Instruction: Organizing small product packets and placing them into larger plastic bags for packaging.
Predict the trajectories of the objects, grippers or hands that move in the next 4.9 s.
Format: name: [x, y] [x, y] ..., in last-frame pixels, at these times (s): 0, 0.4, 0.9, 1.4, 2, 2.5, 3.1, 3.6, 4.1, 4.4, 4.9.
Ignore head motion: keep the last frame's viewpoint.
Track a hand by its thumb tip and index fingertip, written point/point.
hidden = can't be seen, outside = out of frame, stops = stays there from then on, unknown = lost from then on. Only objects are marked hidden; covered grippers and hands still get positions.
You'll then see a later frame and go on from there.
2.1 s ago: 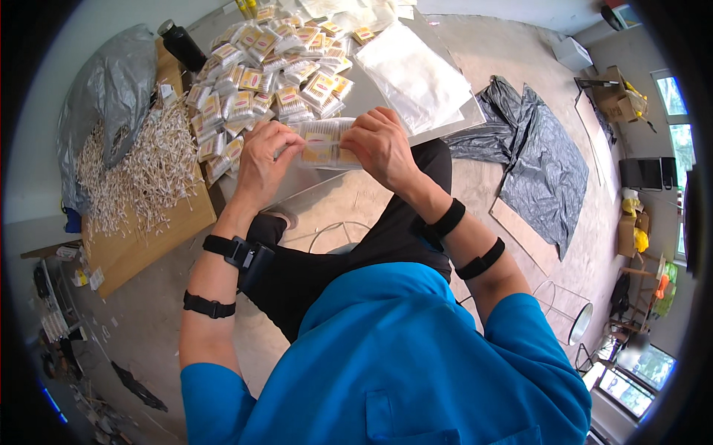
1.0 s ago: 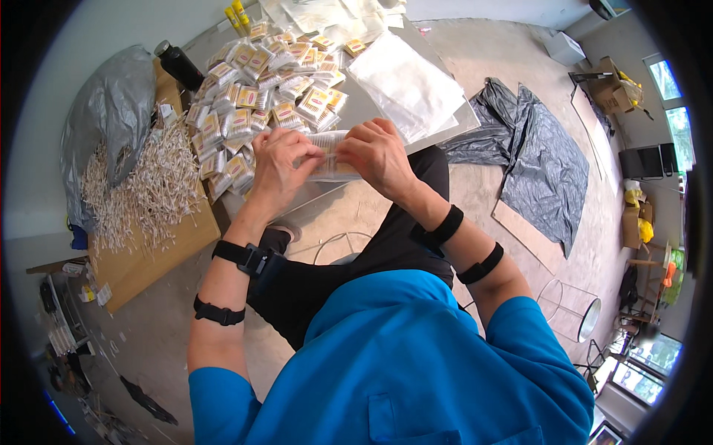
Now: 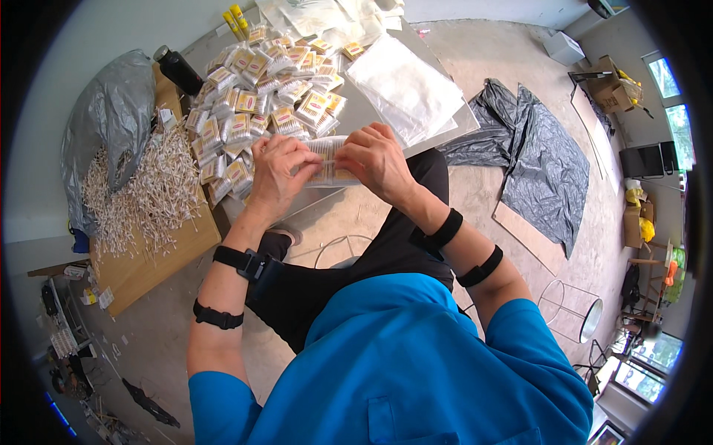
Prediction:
clear plastic bag filled with cotton swab packets: [326, 161] [327, 160] [329, 159] [325, 162] [308, 163] [294, 165] [309, 159] [326, 159] [327, 162] [328, 161] [333, 156]
left hand: [317, 168]/[316, 162] [318, 165]/[316, 162] [314, 164]/[311, 163] [292, 169]/[290, 163] [297, 168]/[294, 163] [284, 169]/[280, 165] [279, 166]/[276, 164] [273, 167]/[270, 166] [305, 175]/[300, 159] [311, 164]/[311, 153] [337, 177]/[322, 132]
right hand: [339, 168]/[343, 160] [336, 165]/[341, 161] [361, 161]/[365, 158] [352, 166]/[353, 149] [314, 167]/[319, 164] [300, 171]/[303, 165] [328, 163]/[332, 160] [377, 156]/[380, 151] [352, 164]/[349, 148] [344, 156]/[349, 152] [352, 145]/[354, 139]

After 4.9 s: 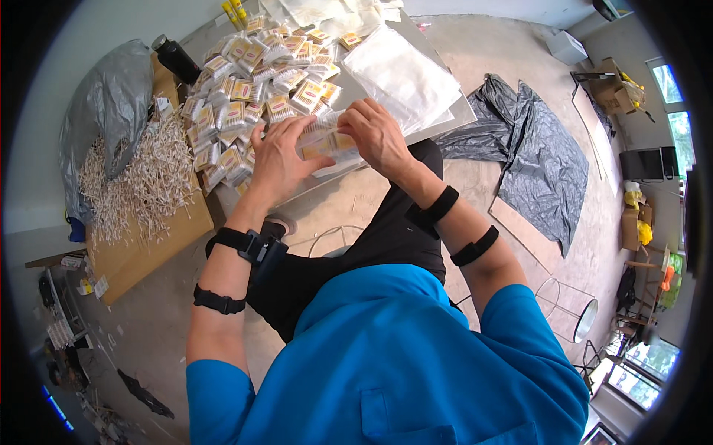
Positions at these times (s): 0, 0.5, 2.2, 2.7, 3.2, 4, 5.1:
clear plastic bag filled with cotton swab packets: [324, 144] [335, 138] [337, 141] [350, 138] [348, 139] [349, 135] [317, 146]
left hand: [328, 165]/[314, 120] [333, 150]/[329, 127] [323, 134]/[323, 128] [342, 137]/[339, 127] [335, 109]/[332, 107] [336, 125]/[331, 120] [303, 159]/[299, 153]
right hand: [343, 132]/[346, 127] [348, 128]/[351, 121] [345, 133]/[350, 128] [366, 116]/[362, 107] [386, 155]/[385, 150] [375, 126]/[381, 99] [342, 145]/[344, 136]

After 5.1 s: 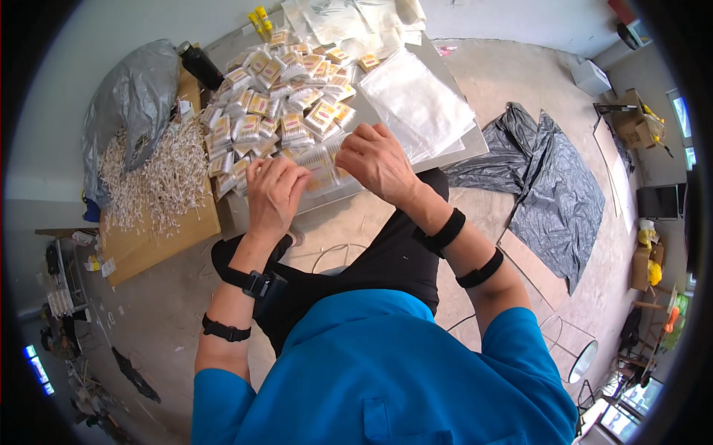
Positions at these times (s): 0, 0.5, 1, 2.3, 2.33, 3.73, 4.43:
clear plastic bag filled with cotton swab packets: [320, 168] [343, 165] [341, 160] [341, 175] stops
left hand: [305, 180]/[302, 173] [336, 169]/[336, 149] [323, 137]/[327, 134] [298, 183]/[297, 185] stops
right hand: [345, 169]/[346, 161] [350, 146]/[352, 138] [385, 177]/[384, 172] [341, 158]/[372, 127] [341, 158]/[373, 128] [369, 212]/[366, 181] [383, 141]/[390, 131]

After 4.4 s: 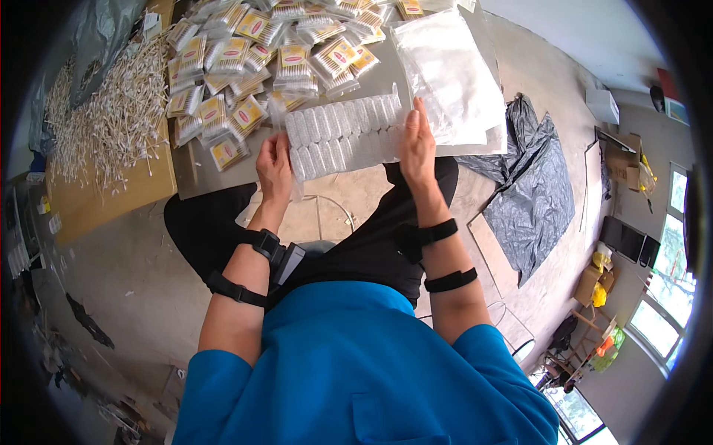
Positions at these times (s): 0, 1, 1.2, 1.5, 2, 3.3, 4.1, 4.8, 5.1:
clear plastic bag filled with cotton swab packets: [344, 136] [343, 138] [341, 139] [342, 139] [343, 137] [363, 132] [348, 131] stops
left hand: [281, 136]/[284, 138] [280, 134]/[283, 133] [280, 133]/[284, 133] [282, 132]/[287, 132] [284, 131]/[285, 131] [296, 129]/[299, 132] [287, 131]/[283, 139] stops
right hand: [407, 112]/[414, 99] [421, 130]/[403, 122] [405, 121]/[398, 116] [395, 122]/[396, 120] [394, 133]/[401, 117] [341, 190]/[343, 193] [314, 202]/[308, 165] [333, 202]/[326, 172] [330, 204]/[326, 172]

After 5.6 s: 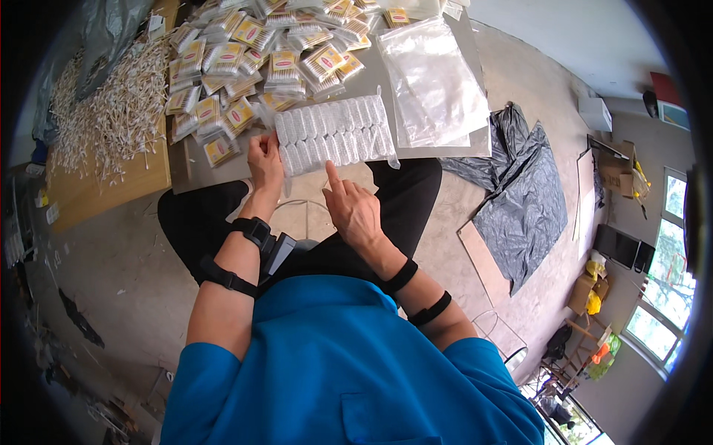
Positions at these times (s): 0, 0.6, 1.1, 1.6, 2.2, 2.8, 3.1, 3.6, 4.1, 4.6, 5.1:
clear plastic bag filled with cotton swab packets: [333, 135] [333, 136] [332, 135] [331, 135] [368, 127] [391, 114] [389, 115] [383, 112] [376, 113] [377, 112] [376, 106]
left hand: [274, 131]/[272, 139] [272, 132]/[270, 139] [271, 131]/[270, 139] [273, 136]/[274, 145] [351, 118]/[360, 130] [392, 83]/[407, 74] [389, 83]/[395, 76] [383, 88]/[389, 86] [370, 89]/[370, 76] [370, 87]/[368, 78] [359, 63]/[355, 57]
right hand: [326, 194]/[329, 162] [340, 190]/[352, 158] [352, 186]/[367, 155] [390, 147]/[404, 129] [376, 166]/[390, 141] [426, 103]/[424, 98] [412, 107]/[414, 100] [403, 101]/[403, 98] [390, 92]/[394, 91] [400, 97]/[399, 95] [413, 93]/[418, 92]

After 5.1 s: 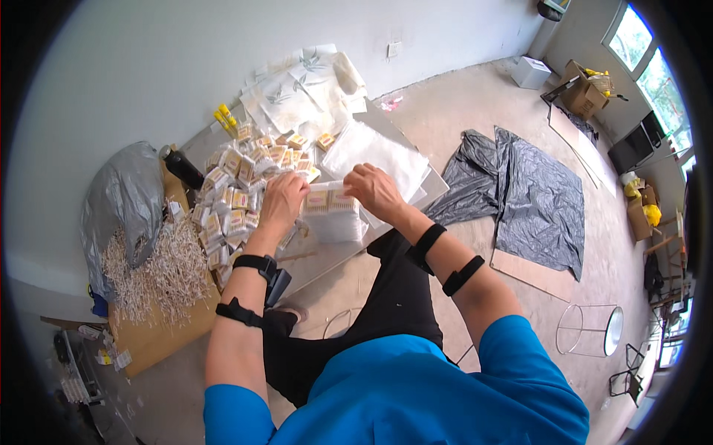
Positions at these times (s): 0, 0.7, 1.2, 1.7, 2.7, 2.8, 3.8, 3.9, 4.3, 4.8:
clear plastic bag filled with cotton swab packets: [332, 210] [309, 252] [290, 261] [290, 269] [294, 271] [294, 271] [329, 284] [335, 306] [371, 302] [372, 229]
left hand: [307, 191]/[303, 189] [260, 255]/[258, 267] [242, 270]/[243, 277] [249, 277]/[249, 283] [250, 276]/[254, 278] [251, 276]/[253, 278] [233, 309]/[237, 310] [257, 355]/[251, 351] [306, 399]/[297, 397] [302, 246]/[304, 246]
right hand: [348, 189]/[351, 187] [292, 294]/[292, 287] [333, 262]/[337, 257] [306, 285]/[302, 251] [346, 261]/[340, 269] [345, 261]/[334, 274] [375, 241]/[339, 242] [395, 223]/[345, 217] [413, 210]/[364, 204] [436, 226]/[398, 218]

